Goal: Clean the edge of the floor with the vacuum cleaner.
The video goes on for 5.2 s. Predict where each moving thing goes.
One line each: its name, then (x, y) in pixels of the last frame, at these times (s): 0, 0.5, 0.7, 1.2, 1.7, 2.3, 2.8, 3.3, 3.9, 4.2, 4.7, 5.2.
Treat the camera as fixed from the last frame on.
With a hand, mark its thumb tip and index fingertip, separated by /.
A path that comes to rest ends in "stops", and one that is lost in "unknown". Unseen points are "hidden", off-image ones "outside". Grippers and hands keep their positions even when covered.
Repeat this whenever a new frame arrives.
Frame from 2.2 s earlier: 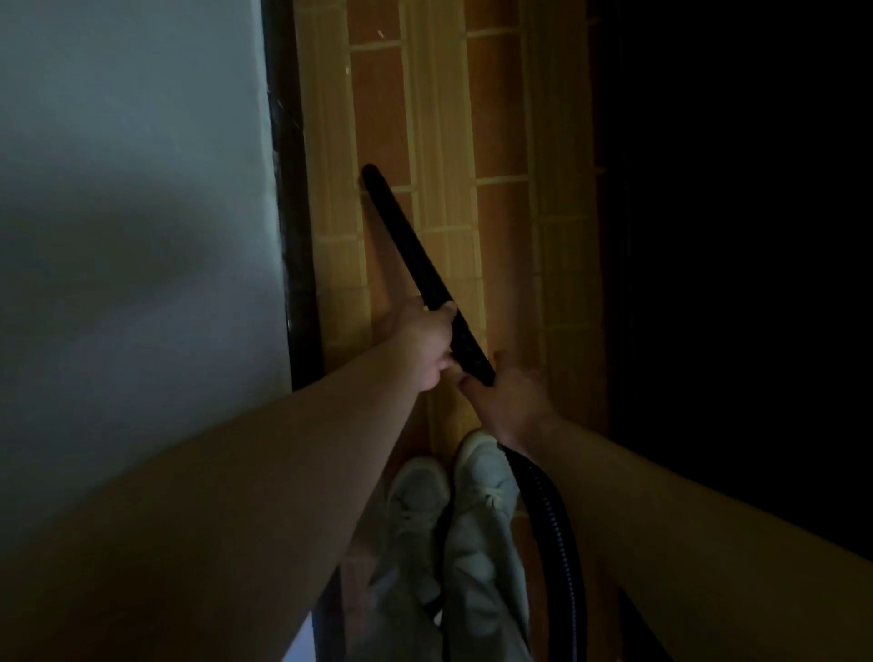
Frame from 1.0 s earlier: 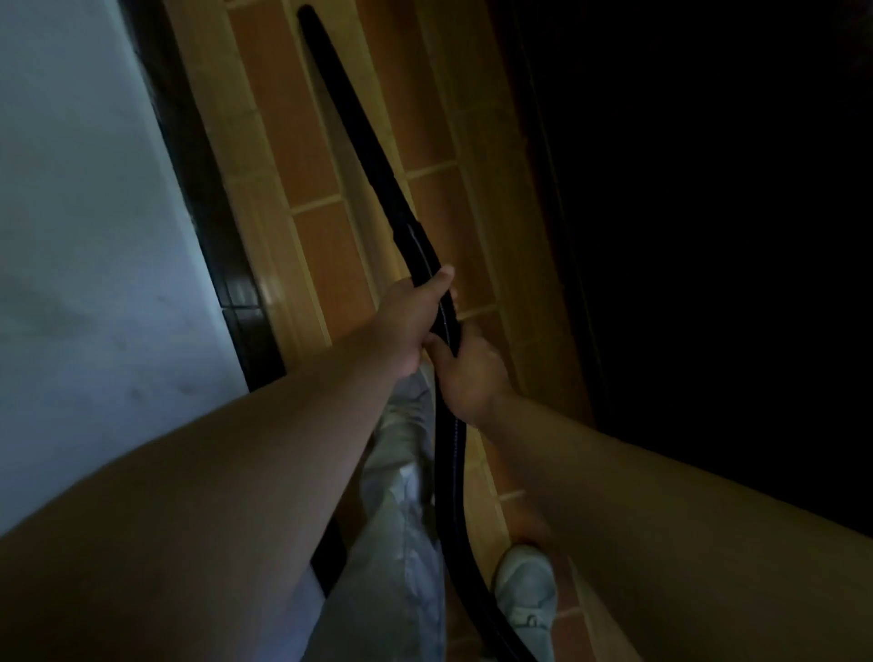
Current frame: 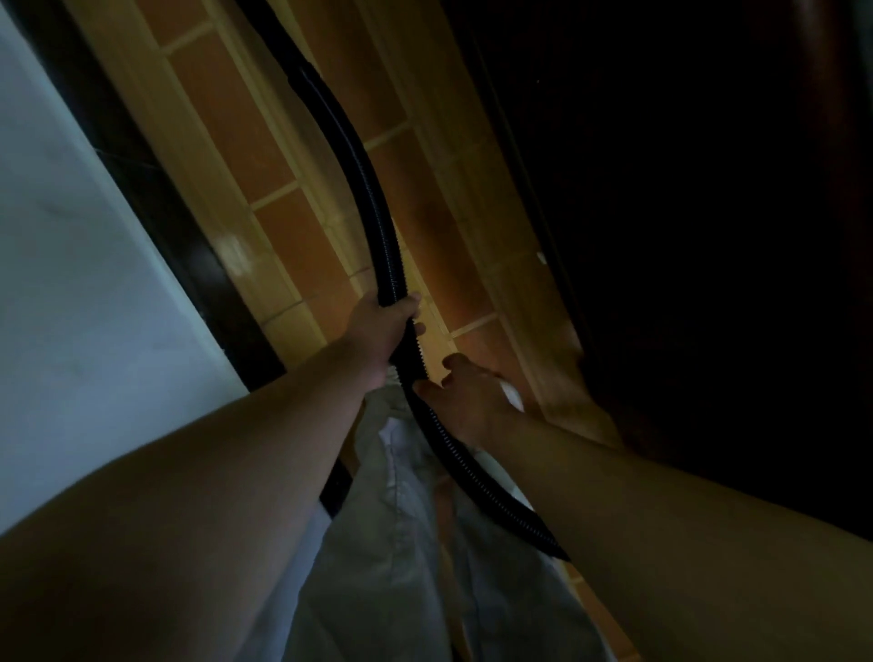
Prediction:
black vacuum hose with crevice nozzle: (371, 205) (401, 280) (418, 326) (460, 392) (496, 421) (495, 412) (455, 408) (426, 371) (396, 282) (376, 233) (371, 215) (373, 90)
red canister vacuum cleaner body: hidden hidden hidden (811, 551) (811, 551) (794, 503) (721, 522) (641, 515) (563, 457) (542, 423) (537, 415) (547, 425)
left hand: (417, 294)/(411, 299) (446, 346)/(444, 350) (473, 399)/(471, 398) (564, 488)/(545, 475) (606, 521)/(585, 505) (598, 514)/(580, 500) (542, 479)/(519, 468) (489, 419)/(469, 404) (440, 300)/(417, 289) (418, 256)/(394, 241) (413, 247)/(382, 233) (429, 225)/(426, 222)
right hand: (416, 376)/(445, 368) (439, 397)/(446, 389) (466, 440)/(467, 415) (586, 557)/(594, 536) (656, 571)/(661, 540) (792, 553)/(798, 526) (743, 585)/(747, 560) (666, 586)/(668, 554) (566, 499)/(593, 475) (540, 465)/(565, 447) (519, 458)/(551, 436) (455, 226)/(491, 221)

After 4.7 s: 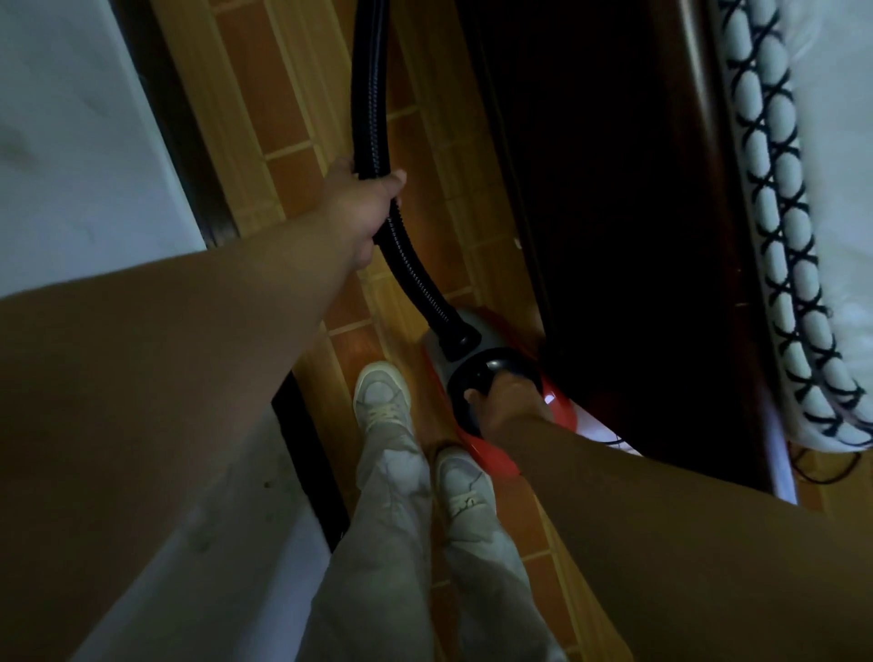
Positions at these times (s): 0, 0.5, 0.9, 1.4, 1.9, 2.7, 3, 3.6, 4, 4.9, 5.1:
black vacuum hose with crevice nozzle: (371, 143) (388, 30) outside outside outside outside outside outside outside outside outside
left hand: (402, 176)/(379, 164) (417, 147)/(416, 151) (395, 127)/(395, 148) outside outside outside outside outside outside outside outside
right hand: (470, 391)/(502, 382) (437, 145)/(469, 159) outside outside outside outside outside outside outside outside outside

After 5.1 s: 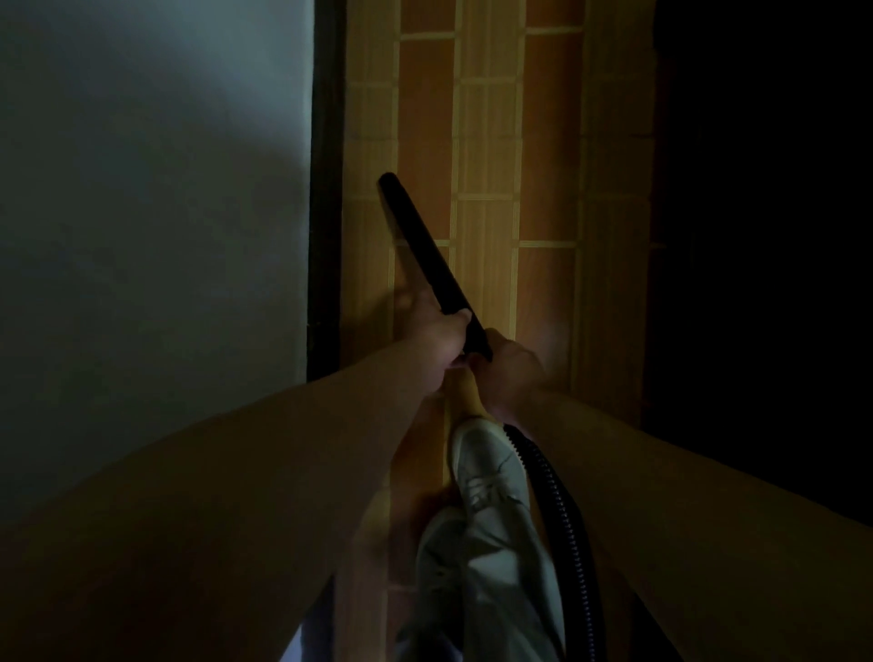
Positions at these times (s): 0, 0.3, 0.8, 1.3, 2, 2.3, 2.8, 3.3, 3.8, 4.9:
black vacuum hose with crevice nozzle: (454, 300) (448, 292) (435, 317) (441, 399) (416, 347) (409, 316) (429, 372) (442, 450) (433, 480) outside
left hand: (466, 313)/(444, 287) (462, 305)/(439, 278) (449, 331)/(419, 301) (462, 417)/(426, 379) (434, 364)/(398, 324) (424, 332)/(392, 293) (453, 392)/(409, 345) (472, 465)/(437, 426) (460, 493)/(415, 451) outside/(451, 653)
right hand: (478, 348)/(471, 345) (477, 336)/(470, 332) (463, 362)/(459, 359) (471, 436)/(478, 440) (436, 386)/(442, 392) (426, 369)/(427, 360) (457, 409)/(465, 414) (481, 491)/(494, 487) (469, 521)/(484, 519) outside

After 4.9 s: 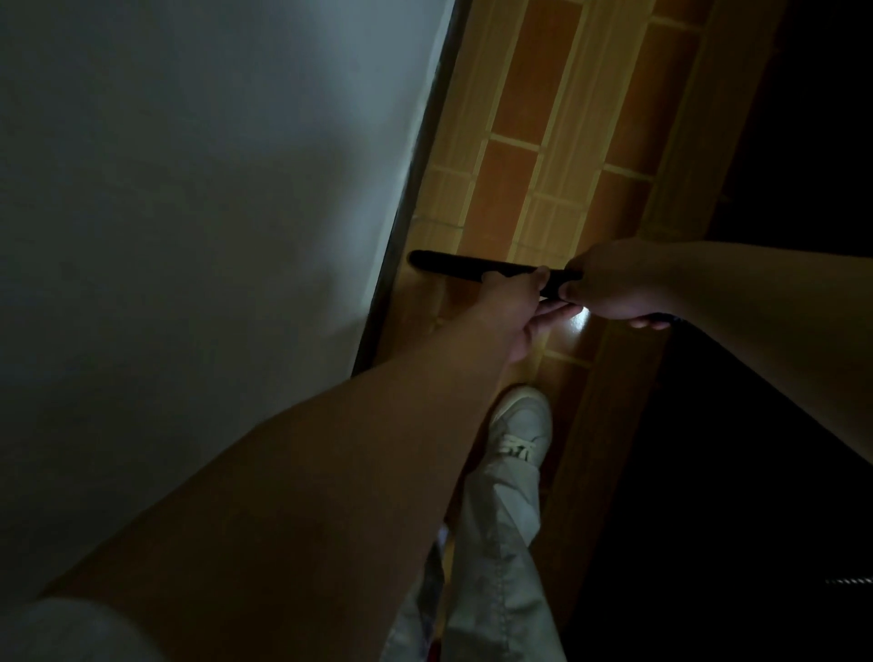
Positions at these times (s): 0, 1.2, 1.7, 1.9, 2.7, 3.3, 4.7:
black vacuum hose with crevice nozzle: (518, 273) (473, 422) (458, 463) (454, 477) (435, 551) (413, 611) outside
left hand: (546, 277)/(541, 280) (494, 437)/(478, 406) (479, 482)/(459, 443) (476, 496)/(447, 452) (459, 571)/(436, 524) (439, 622)/(428, 589) outside/(385, 652)
right hand: (566, 281)/(575, 293) (514, 458)/(528, 448) (497, 504)/(513, 486) (490, 515)/(507, 499) (471, 589)/(488, 568) (451, 645)/(473, 631) outside

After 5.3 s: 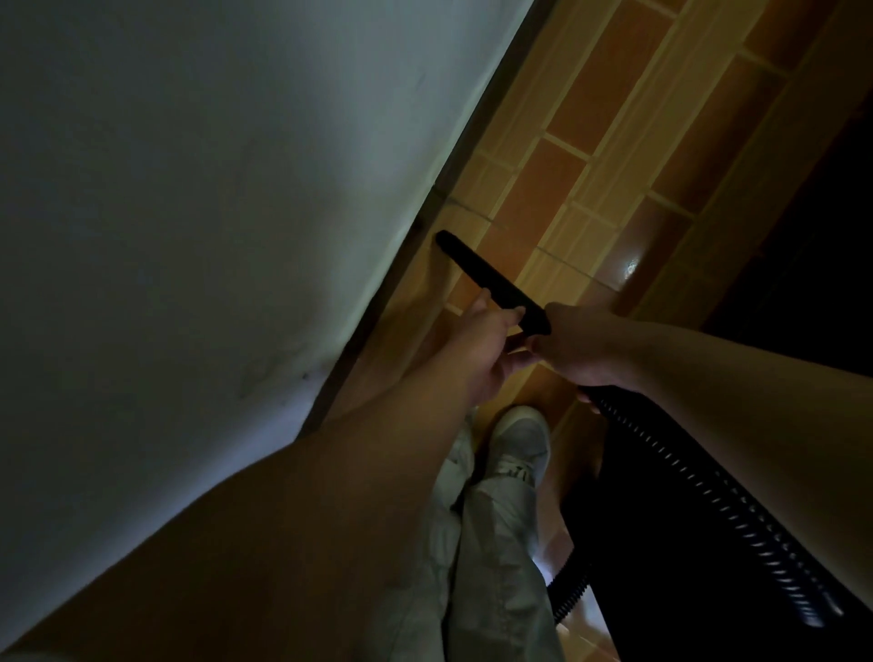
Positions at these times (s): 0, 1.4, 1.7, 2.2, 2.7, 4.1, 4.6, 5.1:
black vacuum hose with crevice nozzle: (511, 299) (424, 421) (414, 448) (395, 488) (369, 529) (304, 618) (299, 639) outside
left hand: (522, 316)/(498, 290) (437, 438)/(424, 404) (431, 463)/(414, 426) (409, 501)/(398, 469) (386, 539)/(372, 505) (323, 620)/(307, 594) (320, 637)/(300, 619) outside/(280, 650)
right hand: (528, 333)/(544, 328) (435, 466)/(455, 451) (428, 494)/(444, 476) (423, 538)/(431, 520) (392, 579)/(408, 550) (327, 656)/(345, 628) outside/(336, 647) outside

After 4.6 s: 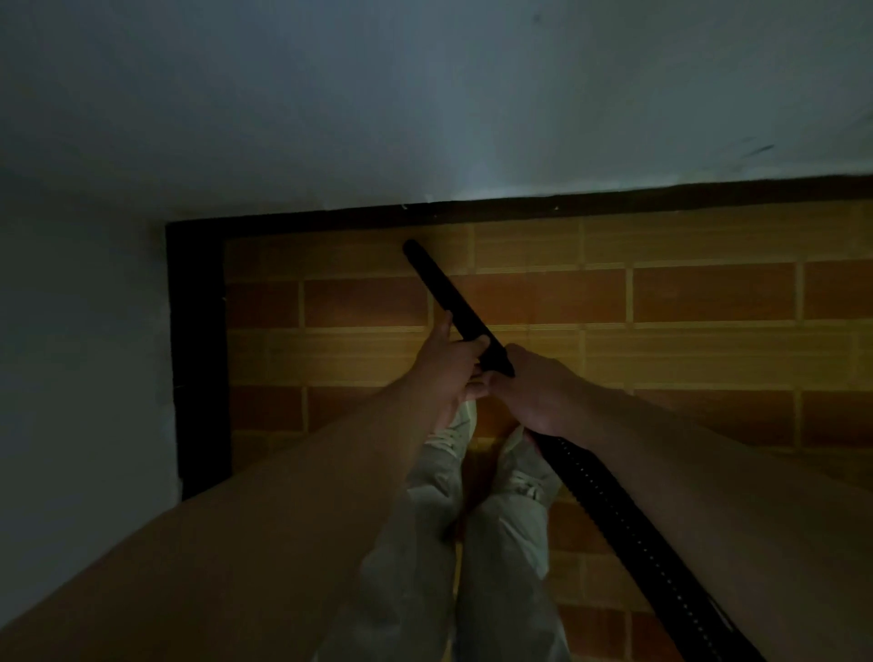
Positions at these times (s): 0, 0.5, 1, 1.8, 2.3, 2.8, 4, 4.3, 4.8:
black vacuum hose with crevice nozzle: (468, 324) (405, 325) (357, 326) (310, 311) (298, 313) (400, 338) (298, 308) (350, 315) (461, 342)
left hand: (489, 344)/(453, 314) (428, 341)/(393, 315) (379, 339)/(344, 317) (333, 322)/(299, 307) (322, 323)/(289, 306) (418, 352)/(387, 320) (320, 317)/(290, 300) (372, 329)/(339, 304) (479, 365)/(445, 326)
right hand: (489, 369)/(494, 366) (426, 362)/(429, 355) (379, 358)/(396, 361) (339, 346)/(356, 350) (326, 347)/(341, 355) (419, 382)/(436, 400) (320, 333)/(339, 352) (373, 348)/(389, 370) (477, 391)/(496, 416)

